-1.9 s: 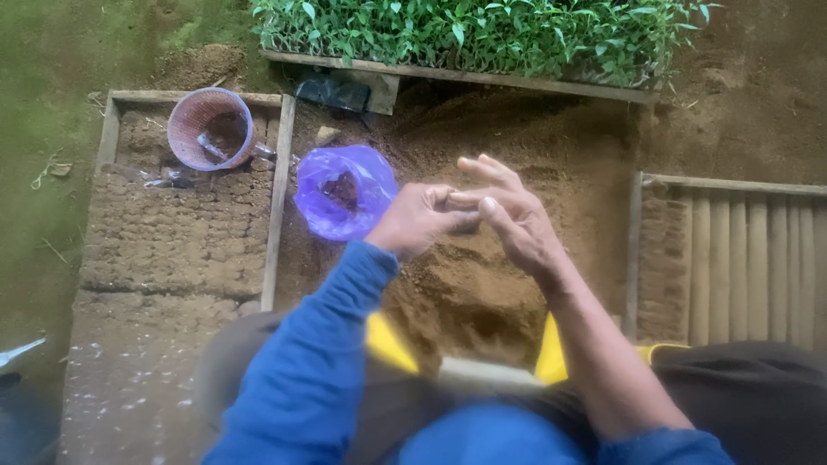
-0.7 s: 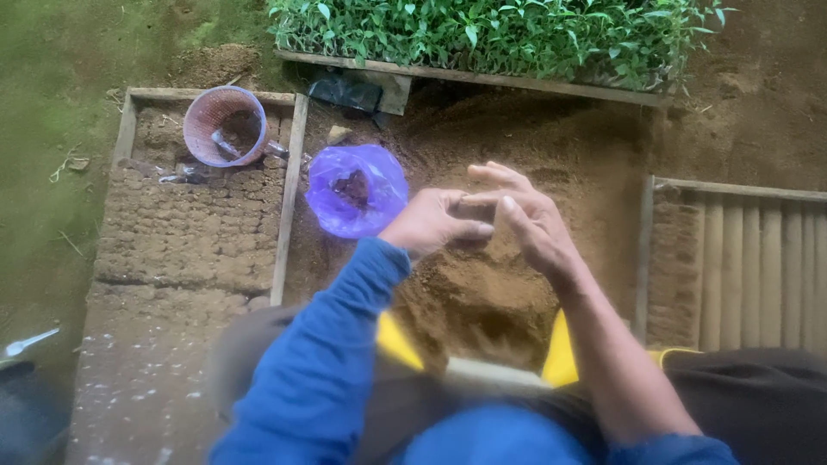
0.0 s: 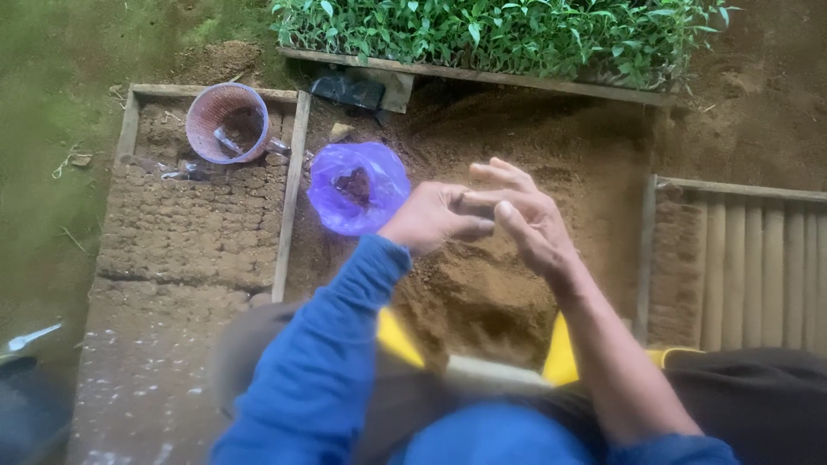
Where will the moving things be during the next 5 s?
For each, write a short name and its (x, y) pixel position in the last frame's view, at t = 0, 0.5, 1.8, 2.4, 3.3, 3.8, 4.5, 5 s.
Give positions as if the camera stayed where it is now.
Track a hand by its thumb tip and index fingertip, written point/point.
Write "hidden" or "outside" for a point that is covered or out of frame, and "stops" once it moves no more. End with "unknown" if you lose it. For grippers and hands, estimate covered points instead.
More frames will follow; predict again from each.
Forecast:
small clear plastic seedling bag: (473, 212) (471, 205) (626, 118) (704, 185) (683, 197) hidden hidden hidden
left hand: (497, 228)/(494, 209) (502, 232)/(494, 157) (478, 229)/(466, 160) (491, 230)/(481, 178) (487, 232)/(475, 186) (480, 234)/(483, 202) (350, 214)/(355, 213) (327, 185)/(326, 178)
right hand: (497, 205)/(465, 194) (519, 192)/(497, 172) (612, 138)/(632, 123) (710, 186)/(714, 190) (690, 196)/(681, 188) (693, 181)/(686, 181) (662, 212)/(649, 180) (639, 224)/(629, 192)

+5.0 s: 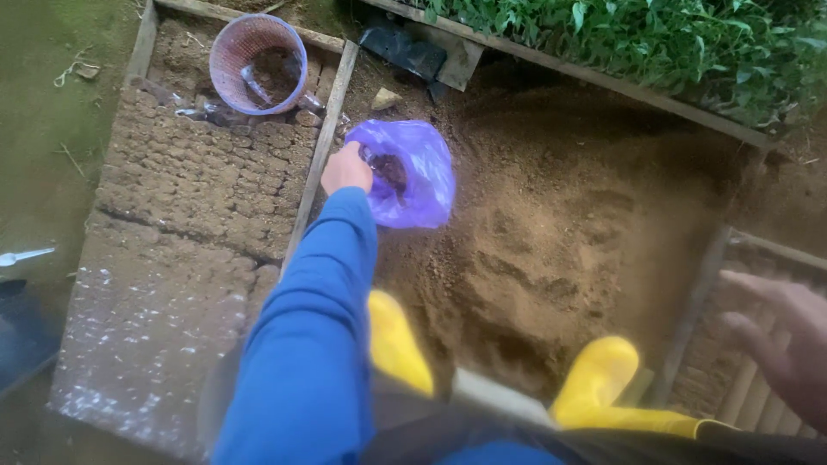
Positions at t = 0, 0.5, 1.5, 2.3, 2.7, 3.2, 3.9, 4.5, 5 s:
small clear plastic seedling bag: hidden hidden (562, 246) (597, 282) (602, 276) (609, 284) (616, 278) (630, 266) (606, 280)
left hand: (362, 166)/(362, 157) (364, 155)/(356, 161) (548, 249)/(546, 237) (582, 276)/(581, 282) (592, 271)/(586, 284) (603, 285)/(595, 305) (602, 286)/(610, 284) (617, 292)/(619, 288) (612, 286)/(601, 284)
right hand: (730, 320)/(728, 278) (715, 332)/(712, 285) (616, 302)/(611, 259) (641, 281)/(616, 281) (623, 296)/(617, 282) (623, 301)/(609, 284) (616, 289)/(616, 288) (637, 285)/(625, 278) (627, 289)/(615, 282)

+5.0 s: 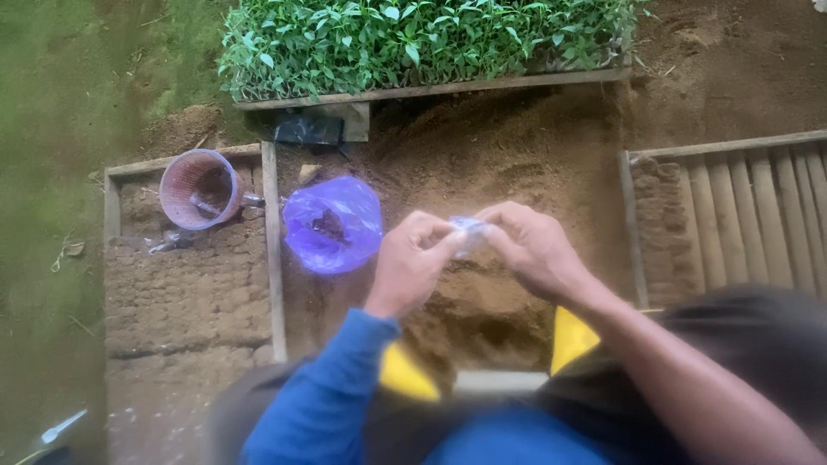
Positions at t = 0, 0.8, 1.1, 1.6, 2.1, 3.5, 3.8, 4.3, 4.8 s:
left hand: (466, 236)/(464, 239) (471, 229)/(469, 226) (458, 227)/(461, 224) (467, 229)/(467, 225) (458, 225)/(459, 224) (459, 235)/(444, 202) (450, 235)/(454, 220) (466, 245)/(463, 235) (462, 244)/(464, 224)
right hand: (485, 234)/(477, 233) (483, 226)/(479, 226) (484, 222)/(482, 229) (484, 218)/(479, 225) (499, 207)/(482, 212) (480, 231)/(480, 234) (484, 233)/(485, 232) stops

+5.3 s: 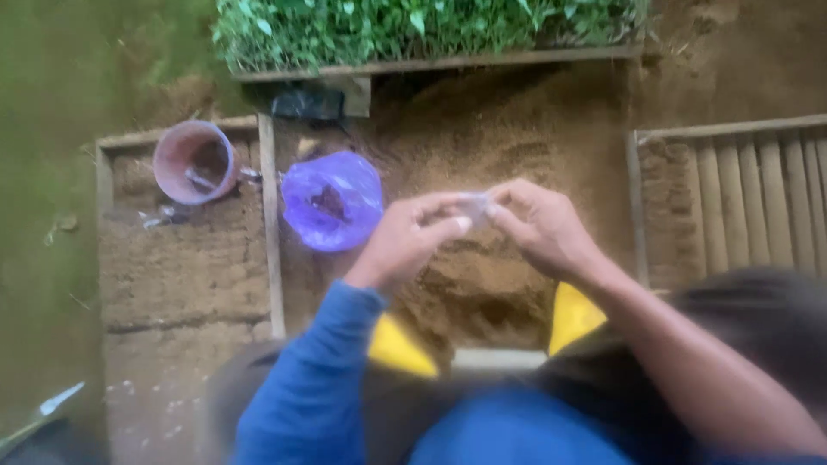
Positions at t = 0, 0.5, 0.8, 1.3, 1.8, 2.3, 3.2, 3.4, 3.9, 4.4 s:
small clear plastic seedling bag: (474, 208) (452, 198) (429, 185) (420, 182) (428, 194) (447, 222) (452, 218) (451, 218) (445, 207) (438, 194)
left hand: (470, 225)/(474, 198) (449, 221)/(452, 189) (432, 220)/(433, 188) (426, 219)/(421, 185) (430, 233)/(431, 196) (438, 256)/(453, 224) (442, 260)/(462, 230) (441, 256)/(461, 234) (431, 246)/(435, 216) (418, 227)/(414, 178)
right hand: (491, 216)/(489, 211) (491, 165)/(466, 168) (469, 221)/(472, 198) (450, 261)/(453, 235) (470, 233)/(473, 238) (481, 137)/(467, 161) (456, 167)/(465, 203) (453, 174)/(456, 202) (447, 223)/(431, 181) (440, 209)/(429, 197)

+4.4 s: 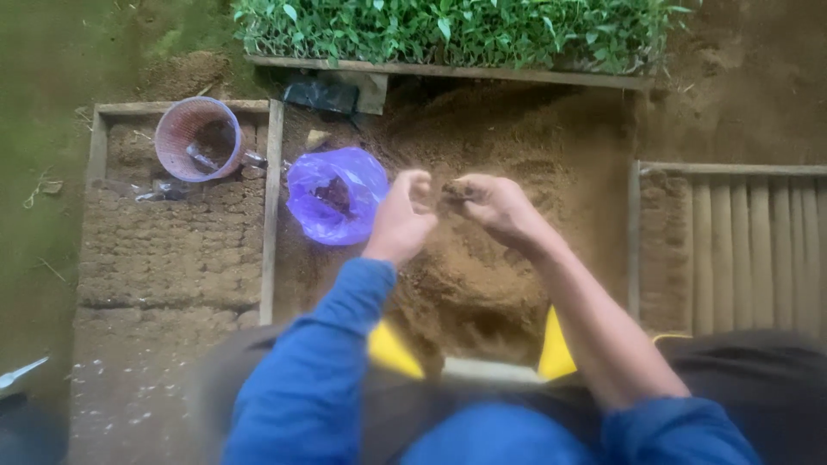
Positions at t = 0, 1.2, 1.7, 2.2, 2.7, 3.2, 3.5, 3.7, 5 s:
small clear plastic seedling bag: (454, 195) (453, 204) (457, 207) (460, 208) (452, 201) (451, 193) (452, 191) (451, 194) (474, 226)
left hand: (428, 226)/(428, 178) (472, 225)/(468, 192) (464, 229)/(474, 206) (461, 228)/(472, 204) (464, 224)/(470, 192) (464, 214)/(465, 180) (467, 215)/(463, 181) (466, 216)/(462, 181) (490, 253)/(492, 221)
right hand: (453, 210)/(444, 197) (499, 167)/(490, 154) (462, 180)/(464, 184) (482, 170)/(480, 169) (496, 187)/(464, 197) (501, 173)/(488, 161) (468, 287)/(477, 257) (480, 297)/(478, 282) (511, 139)/(504, 186)

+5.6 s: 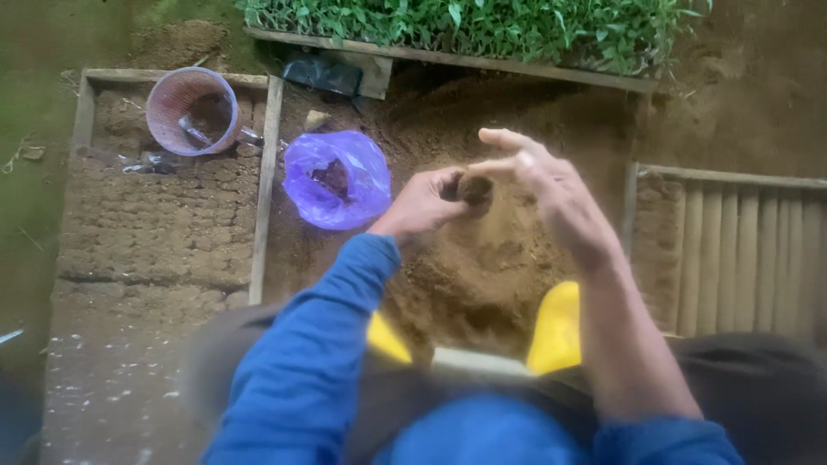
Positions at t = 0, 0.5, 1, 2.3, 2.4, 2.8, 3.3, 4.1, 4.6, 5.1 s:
small clear plastic seedling bag: (469, 190) (459, 190) (456, 190) (515, 140) (570, 112) (693, 158) (671, 172) (671, 175) (664, 182) hidden
left hand: (479, 212)/(487, 187) (476, 212)/(486, 184) (472, 211)/(486, 186) (460, 219)/(445, 149) (454, 223)/(442, 161) (459, 248)/(457, 197) (461, 248)/(456, 201) (464, 251)/(460, 206) (468, 250)/(466, 205) (516, 249)/(525, 209)
right hand: (519, 157)/(475, 142) (495, 175)/(455, 187) (498, 174)/(454, 181) (519, 155)/(519, 141) (585, 120)/(586, 118) (693, 164)/(700, 157) (676, 178)/(681, 171) (677, 172)/(670, 172) (671, 173)/(668, 173) unknown

